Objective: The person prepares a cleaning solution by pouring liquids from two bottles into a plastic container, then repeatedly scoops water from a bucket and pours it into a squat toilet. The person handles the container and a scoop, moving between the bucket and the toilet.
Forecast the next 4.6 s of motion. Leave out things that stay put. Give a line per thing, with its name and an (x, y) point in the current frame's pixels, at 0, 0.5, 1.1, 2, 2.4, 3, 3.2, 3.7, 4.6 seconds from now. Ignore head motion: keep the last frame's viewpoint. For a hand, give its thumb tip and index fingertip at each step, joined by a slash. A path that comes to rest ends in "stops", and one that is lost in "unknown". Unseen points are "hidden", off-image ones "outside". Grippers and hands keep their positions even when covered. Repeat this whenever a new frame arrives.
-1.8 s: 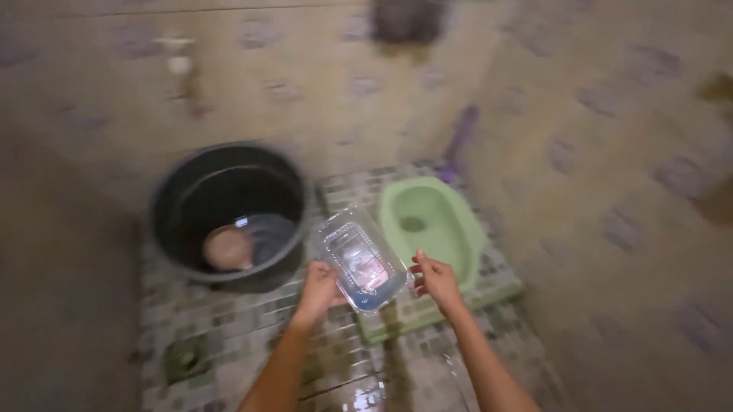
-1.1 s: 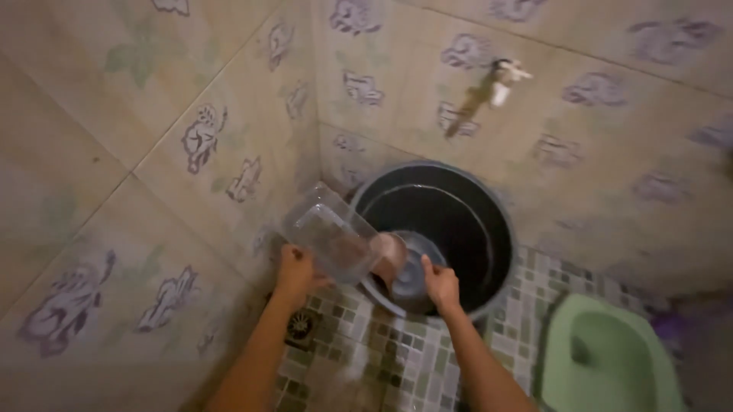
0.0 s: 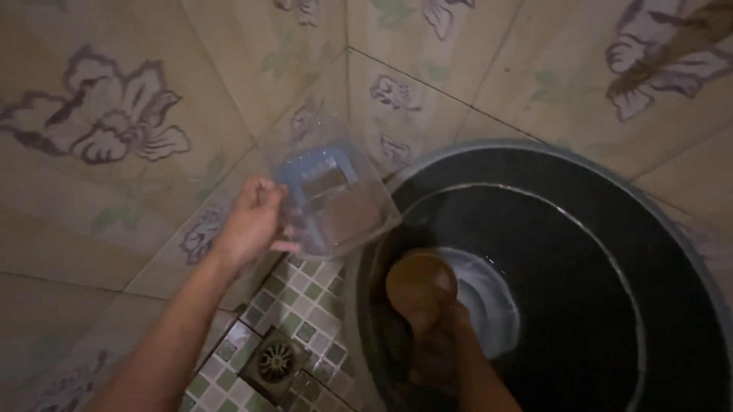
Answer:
clear plastic container: (331, 189) (333, 204) (318, 233) (263, 292) (273, 294) (256, 318) (255, 313) (257, 323) (276, 348)
peach plastic water scoop: (420, 287) (438, 270) (447, 277) hidden hidden hidden hidden hidden (569, 375)
left hand: (282, 186)/(280, 190) (280, 206)/(280, 206) (265, 236)/(265, 238) (217, 308)/(213, 297) (212, 318)/(198, 302) (193, 335)/(175, 335) (204, 330)/(189, 331) (196, 345)/(179, 347) (200, 364)/(186, 347)
right hand: (435, 302)/(443, 307) (457, 286)/(462, 287) (481, 278)/(488, 266) (586, 335)/(579, 187) unknown

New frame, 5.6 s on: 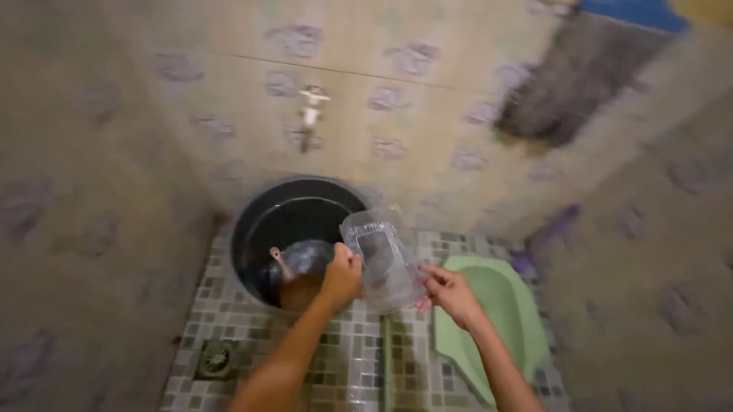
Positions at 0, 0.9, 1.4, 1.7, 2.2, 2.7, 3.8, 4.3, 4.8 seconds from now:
clear plastic container: (384, 259) (486, 289) (493, 284) (486, 283) (472, 286) (494, 289) (491, 344) (482, 355) (460, 375)
left hand: (358, 256)/(351, 254) (463, 279)/(457, 276) (472, 274)/(466, 272) (465, 274)/(458, 271) (428, 267)/(420, 266) (409, 274)/(404, 270) (422, 279)/(415, 277) (420, 272)/(413, 273) (400, 265)/(394, 268)
right hand: (428, 279)/(419, 268) (525, 319)/(517, 310) (532, 314)/(525, 306) (522, 313)/(520, 305) (503, 329)/(504, 316) (509, 327)/(510, 322) (497, 383)/(495, 381) (492, 391)/(487, 391) (468, 407)/(471, 408)

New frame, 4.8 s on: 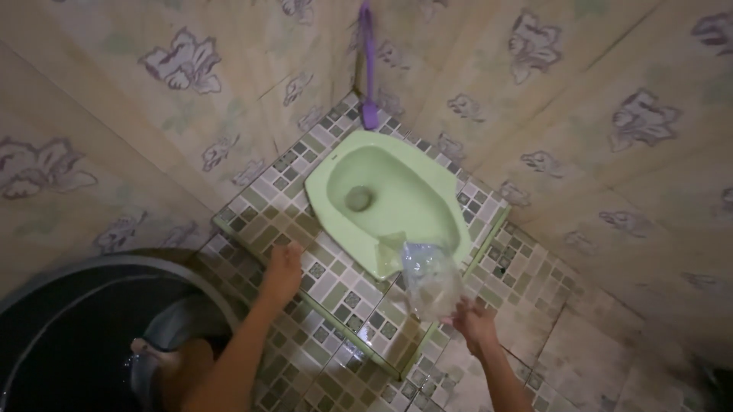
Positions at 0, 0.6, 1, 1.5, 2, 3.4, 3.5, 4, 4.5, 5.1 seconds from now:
clear plastic container: (432, 280) (384, 253) (375, 185) (449, 151) (506, 178) (333, 174) (339, 190) (400, 270) (481, 249) (603, 251)
left hand: (295, 247)/(291, 251) (267, 240)/(264, 243) (264, 219)/(262, 221) (306, 187)/(305, 194) (345, 174)/(340, 183) (223, 214)/(228, 220) (231, 214)/(235, 218) (290, 219)/(291, 222) (344, 220)/(339, 220) (418, 217)/(410, 223)
right hand: (460, 304)/(460, 298) (409, 269)/(412, 266) (404, 201)/(400, 202) (459, 171)/(465, 177) (500, 198)/(523, 202) (364, 183)/(366, 184) (376, 199)/(375, 195) (425, 291)/(433, 281) (494, 280)/(502, 280) (623, 273)/(620, 276)

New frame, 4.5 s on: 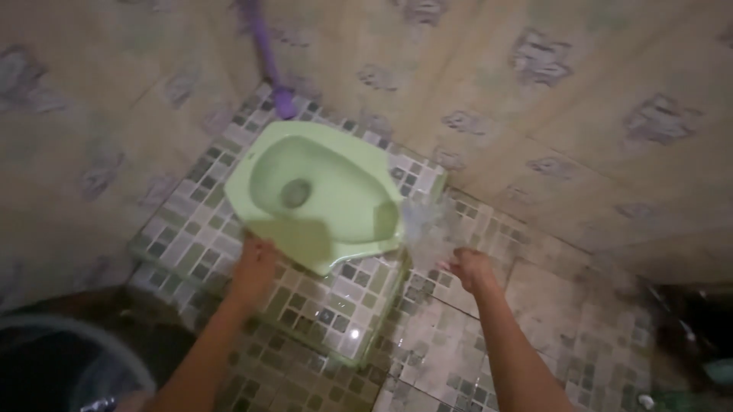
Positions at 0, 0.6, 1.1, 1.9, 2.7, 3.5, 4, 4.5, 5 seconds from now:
clear plastic container: (426, 232) (537, 204) (695, 244) (704, 270) (490, 217) (347, 320) (255, 283) (233, 269) (161, 294)
left hand: (270, 246)/(267, 246) (351, 221)/(345, 228) (484, 183)/(472, 190) (509, 199)/(495, 204) (354, 244)/(345, 249) outside outside outside outside
right hand: (446, 260)/(453, 258) (559, 221)/(557, 224) outside/(731, 249) (728, 286)/(723, 283) (515, 224)/(516, 227) (376, 334)/(378, 314) (289, 288)/(289, 273) (270, 259)/(273, 250) (225, 283)/(222, 274)

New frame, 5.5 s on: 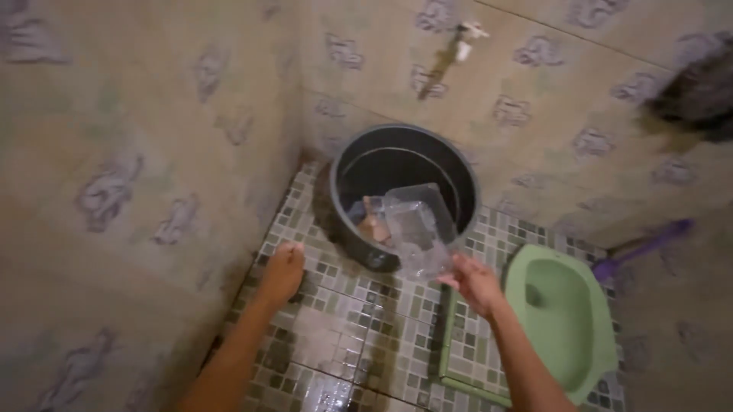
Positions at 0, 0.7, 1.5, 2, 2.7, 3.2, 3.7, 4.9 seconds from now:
clear plastic container: (420, 231) (340, 161) (333, 119) (320, 148) (284, 229) (362, 274) (404, 304) (478, 358)
left hand: (299, 247)/(297, 255) (253, 219)/(248, 220) (272, 196)/(272, 201) (259, 215)/(257, 219) (212, 277)/(211, 280) (241, 300)/(241, 304) (286, 310)/(284, 313) (368, 320)/(362, 317)
right hand: (460, 260)/(448, 256) (361, 152)/(362, 159) (359, 115)/(363, 127) (344, 140)/(340, 146) (309, 235)/(313, 238) (379, 298)/(388, 280) (426, 324)/(429, 323) (504, 382)/(498, 378)

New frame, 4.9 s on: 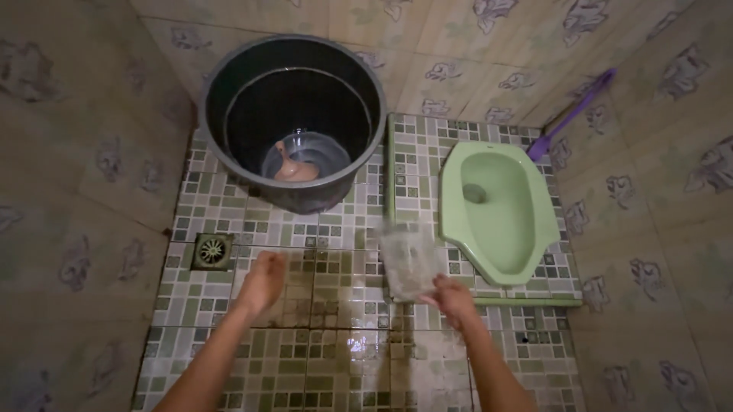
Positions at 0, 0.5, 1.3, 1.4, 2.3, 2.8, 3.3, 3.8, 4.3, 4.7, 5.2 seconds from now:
clear plastic container: (411, 262) (455, 245) (533, 245) (539, 247) (491, 283) (408, 248) (352, 258) (365, 246) (508, 259) (547, 228) (565, 247)
left hand: (280, 262)/(276, 260) (292, 248)/(289, 249) (328, 236)/(323, 238) (333, 238)/(328, 240) (294, 288)/(298, 284) (225, 321)/(227, 323) (217, 323)/(220, 320) (270, 285)/(269, 282) (316, 256)/(311, 257) (350, 242)/(348, 241) (405, 225)/(398, 226)
right hand: (437, 277)/(433, 274) (468, 265)/(476, 264) (541, 261)/(556, 259) (550, 265)/(563, 265) (498, 314)/(497, 306) (428, 284)/(425, 278) (386, 285)/(382, 279) (402, 274)/(402, 265) (521, 280)/(538, 274) (579, 263)/(607, 243) (588, 283)/(592, 280)

